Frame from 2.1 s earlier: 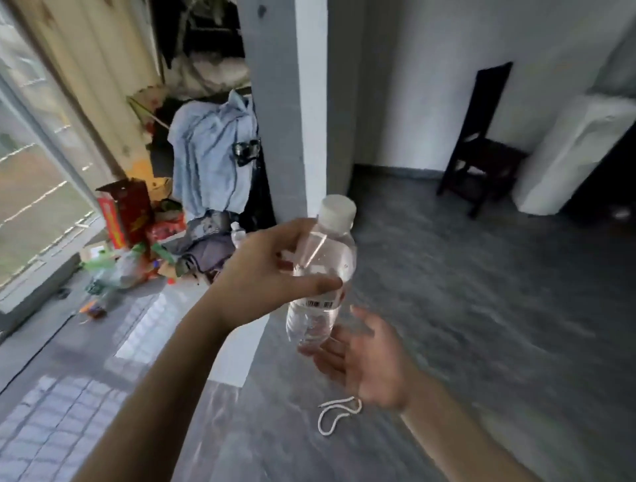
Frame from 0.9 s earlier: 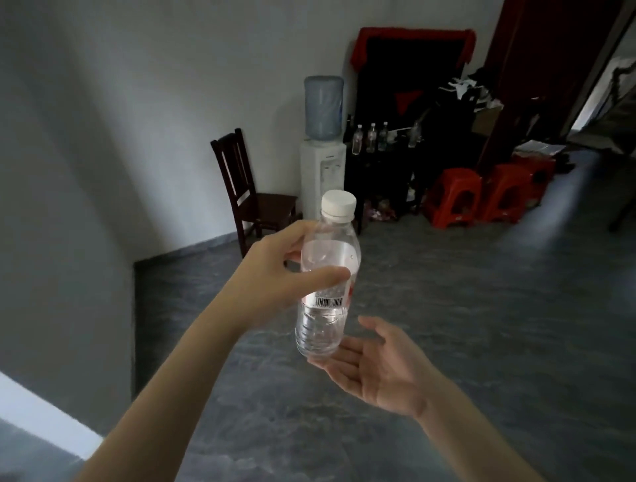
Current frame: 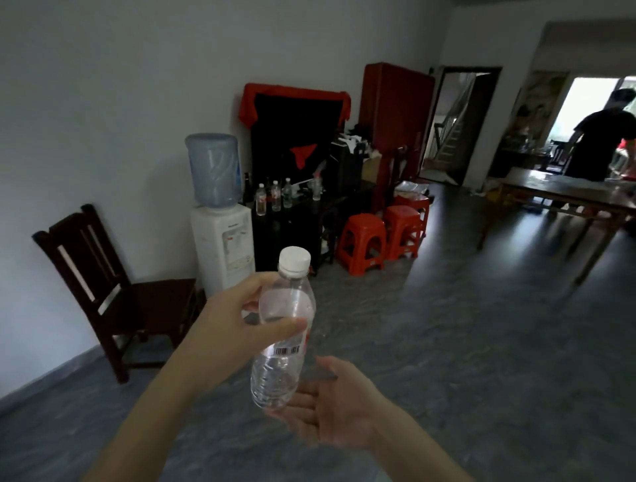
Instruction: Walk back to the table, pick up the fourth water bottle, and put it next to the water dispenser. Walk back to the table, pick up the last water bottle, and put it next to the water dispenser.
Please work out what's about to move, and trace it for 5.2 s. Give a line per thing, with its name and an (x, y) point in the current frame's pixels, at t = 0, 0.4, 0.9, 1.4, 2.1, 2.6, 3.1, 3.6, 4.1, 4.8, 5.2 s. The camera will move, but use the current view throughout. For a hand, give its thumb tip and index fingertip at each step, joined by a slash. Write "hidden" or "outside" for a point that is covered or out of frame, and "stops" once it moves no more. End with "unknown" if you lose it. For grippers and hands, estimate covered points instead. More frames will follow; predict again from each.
clear water bottle with white cap and red-white label: (283, 330) (286, 235) (291, 192) (264, 167) (272, 163) (286, 161) (277, 166) (282, 173) (286, 192) stops
left hand: (303, 327)/(300, 281) (298, 234)/(296, 212) (296, 189)/(294, 180) (270, 163)/(267, 159) (275, 158)/(274, 156) (289, 158)/(288, 157) (280, 165)/(279, 162) (284, 175)/(284, 169) (289, 194)/(285, 189) (289, 194)/(284, 192) (281, 181)/(278, 178)
right hand: (309, 361)/(270, 397) (303, 280)/(277, 300) (307, 231)/(288, 242) (280, 198)/(264, 207) (286, 186)/(274, 193) (294, 181)/(287, 188) (288, 185)/(279, 192) (296, 194)/(286, 199) (297, 204)/(289, 211) (296, 194)/(293, 203) (294, 178)/(295, 182)

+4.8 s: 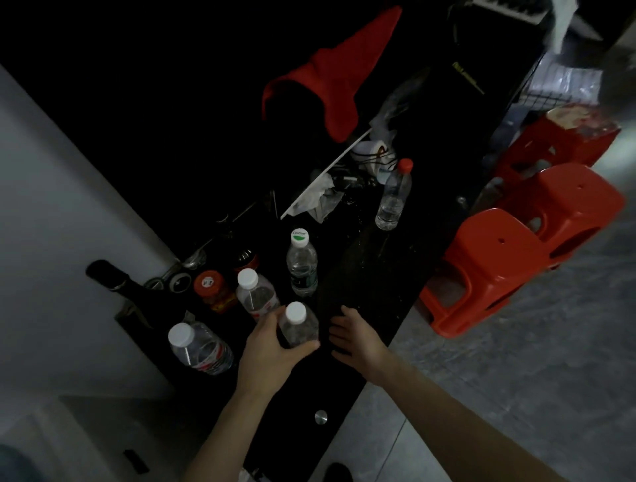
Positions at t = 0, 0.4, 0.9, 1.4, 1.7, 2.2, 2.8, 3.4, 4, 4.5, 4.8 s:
clear water bottle with white cap and red-white label: (299, 326) (303, 340) (303, 340) (303, 340) hidden hidden hidden hidden hidden hidden hidden
left hand: (315, 343)/(293, 309) (271, 344)/(256, 313) (445, 362)/(437, 274) outside unknown
right hand: (339, 307)/(329, 321) (336, 294)/(339, 279) (480, 396)/(495, 329) outside unknown

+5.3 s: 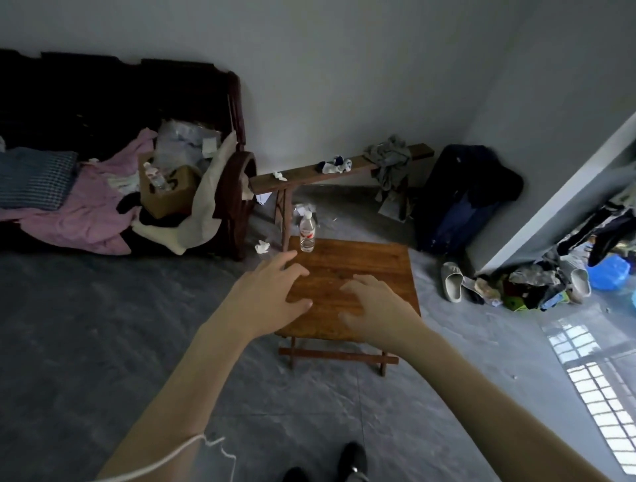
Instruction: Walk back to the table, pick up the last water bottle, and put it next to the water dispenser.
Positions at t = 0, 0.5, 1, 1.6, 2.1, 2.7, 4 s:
clear water bottle with white cap and red-white label: (307, 233) (307, 233) (307, 233) (307, 233) (307, 233) (304, 228) (375, 92)
left hand: (313, 300)/(308, 271) (310, 232)/(302, 215) (301, 197)/(297, 188) (304, 223)/(297, 216) (310, 244)/(297, 230) (310, 235)/(304, 222) (384, 97)/(378, 78)
right hand: (337, 314)/(336, 288) (340, 234)/(335, 219) (327, 197)/(326, 190) (328, 222)/(332, 211) (322, 246)/(326, 235) (323, 250)/(328, 244) (383, 141)/(364, 154)

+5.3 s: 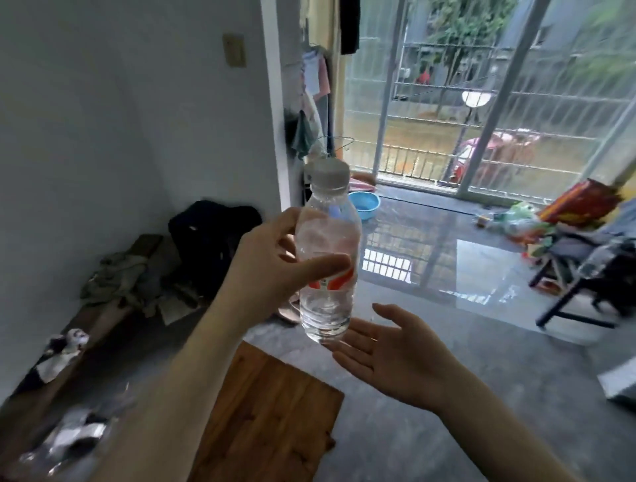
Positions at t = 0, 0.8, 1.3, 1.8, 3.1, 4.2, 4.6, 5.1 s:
right hand: (364, 311)/(332, 326) outside unknown

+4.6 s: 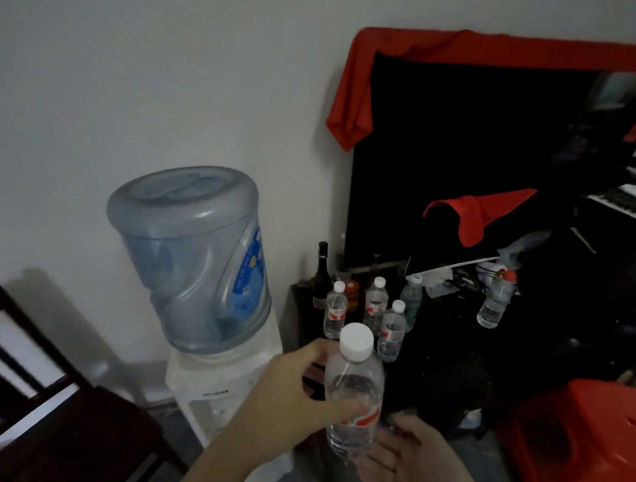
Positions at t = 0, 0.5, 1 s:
clear water bottle with white cap and red-white label: (354, 393) (362, 323) (349, 320)
left hand: (368, 407)/(356, 347) (373, 330)/(359, 305) (359, 329)/(346, 312)
right hand: (386, 417)/(358, 431) (386, 355)/(369, 370) (363, 345)/(351, 355)

